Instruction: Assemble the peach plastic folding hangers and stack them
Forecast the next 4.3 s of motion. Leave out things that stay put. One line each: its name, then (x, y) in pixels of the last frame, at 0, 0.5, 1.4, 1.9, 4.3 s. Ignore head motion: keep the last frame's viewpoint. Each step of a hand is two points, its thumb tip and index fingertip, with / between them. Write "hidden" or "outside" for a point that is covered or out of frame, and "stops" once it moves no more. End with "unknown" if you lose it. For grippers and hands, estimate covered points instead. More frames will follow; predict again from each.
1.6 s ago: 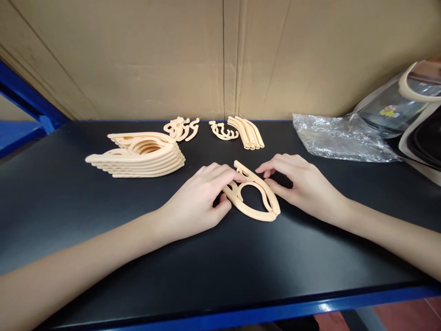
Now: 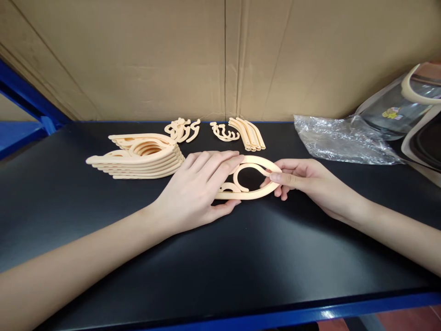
peach folding hanger: (238, 179) (238, 177) (237, 181) (237, 185) (132, 147)
left hand: (233, 192)/(241, 160) (236, 191)/(244, 159) (246, 205)/(247, 159) (242, 202)/(249, 162) (134, 161)/(141, 129)
right hand: (268, 179)/(261, 181) (269, 178)/(260, 182) (268, 185)/(262, 185) (266, 191)/(268, 191) (259, 183)/(257, 192)

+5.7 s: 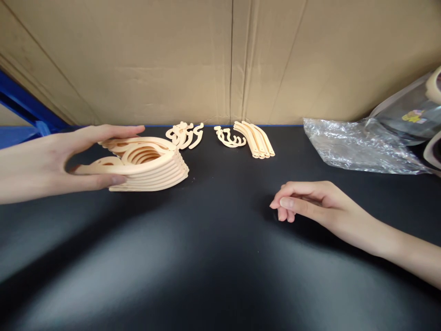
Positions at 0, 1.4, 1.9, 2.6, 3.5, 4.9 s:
pair of small peach hanger clips: hidden (191, 135) (193, 134) (246, 200) (253, 208) (253, 203)
peach hanger hook: hidden hidden hidden hidden (231, 143) (263, 185)
left hand: (126, 175)/(132, 131) (241, 224)/(253, 208) (241, 226)/(252, 211) (222, 200)/(245, 184) (238, 211)/(243, 201) (239, 211)/(240, 203)
right hand: (279, 205)/(274, 213) (202, 146)/(190, 144) (195, 153)/(192, 152) (273, 236)/(256, 233) (238, 142)/(238, 147) (249, 138)/(261, 129)

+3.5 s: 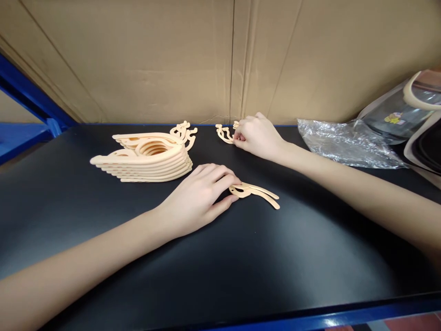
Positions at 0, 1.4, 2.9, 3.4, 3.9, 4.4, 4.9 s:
pair of small peach hanger clips: (249, 191) (249, 187) (244, 178) (246, 179) (247, 179) (252, 179) (252, 179)
peach hanger hook: (230, 139) (257, 172) (257, 172) (257, 171) (258, 171) (261, 164) (268, 184)
left hand: (236, 195)/(240, 188) (237, 193)/(238, 188) (232, 184)/(230, 177) (229, 178)/(233, 177) (228, 180)/(239, 174) (232, 180)/(241, 149) (239, 185)/(246, 178)
right hand: (237, 138)/(237, 143) (246, 135)/(258, 127) (270, 204)/(273, 201) (272, 179)/(267, 175) (275, 174)/(269, 176) (279, 171)/(273, 174) (283, 184)/(283, 187)

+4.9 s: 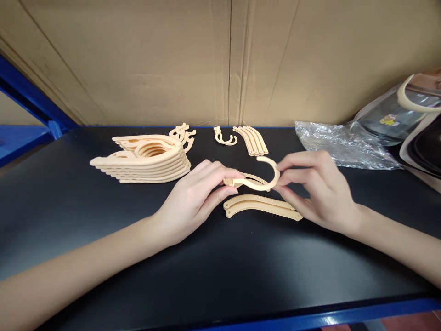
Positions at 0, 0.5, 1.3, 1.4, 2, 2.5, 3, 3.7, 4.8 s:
peach hanger hook: (262, 185) (262, 178) (269, 161) (269, 161) (268, 164) (271, 171) (270, 169) (270, 172) (273, 184)
curved peach hanger arm: (262, 207) (262, 207) (262, 207) (262, 207) (262, 207) (267, 223) (253, 218) (203, 203) (218, 200)
left hand: (234, 186)/(241, 179) (246, 202)/(240, 196) (240, 206)/(238, 190) (242, 207)/(239, 187) (243, 214)/(234, 202) (235, 208)/(230, 211) (240, 192)/(240, 196) (237, 205)/(246, 203) (249, 213)/(261, 198)
right hand: (277, 185)/(277, 188) (265, 231)/(244, 188) (278, 167)/(263, 158) (277, 167)/(263, 158) (275, 170)/(262, 163) (279, 164)/(263, 171) (274, 174)/(265, 171) (271, 192)/(266, 176) (271, 198)/(267, 189)

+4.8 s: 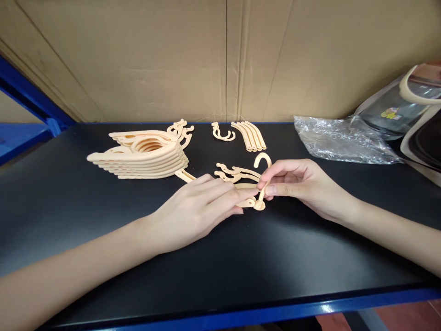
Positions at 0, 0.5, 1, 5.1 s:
peach hanger hook: (265, 178) (265, 175) (262, 177) (265, 162)
curved peach hanger arm: (212, 195) (212, 194) (214, 195) (218, 182)
left hand: (243, 207)/(255, 192) (240, 208)/(259, 195) (237, 212)/(261, 204) unknown
right hand: (265, 192)/(260, 183) (263, 188)/(258, 182) (262, 194)/(254, 192) (262, 175)/(255, 169)

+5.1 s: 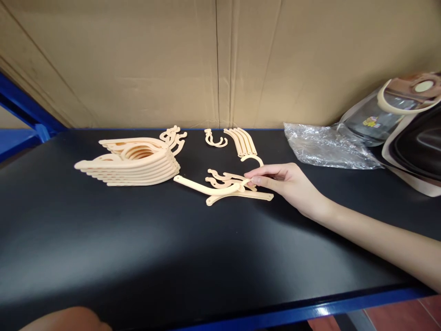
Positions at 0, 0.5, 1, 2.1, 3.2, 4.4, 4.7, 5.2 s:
peach hanger hook: (254, 170) (253, 173) (242, 176) (202, 160) (226, 172) (228, 181) (228, 179) (230, 173)
curved peach hanger arm: (208, 190) (211, 200) (208, 218) (179, 224) (200, 225) (196, 232) (198, 231) (203, 221)
curved peach hanger arm: (240, 195) (240, 195) (240, 195) (243, 217) (250, 212) stops
right hand: (251, 182)/(245, 176) (254, 185)/(247, 181) (253, 194)/(254, 160) (244, 219)/(246, 207) (243, 219)/(252, 214) (244, 213)/(249, 207) stops

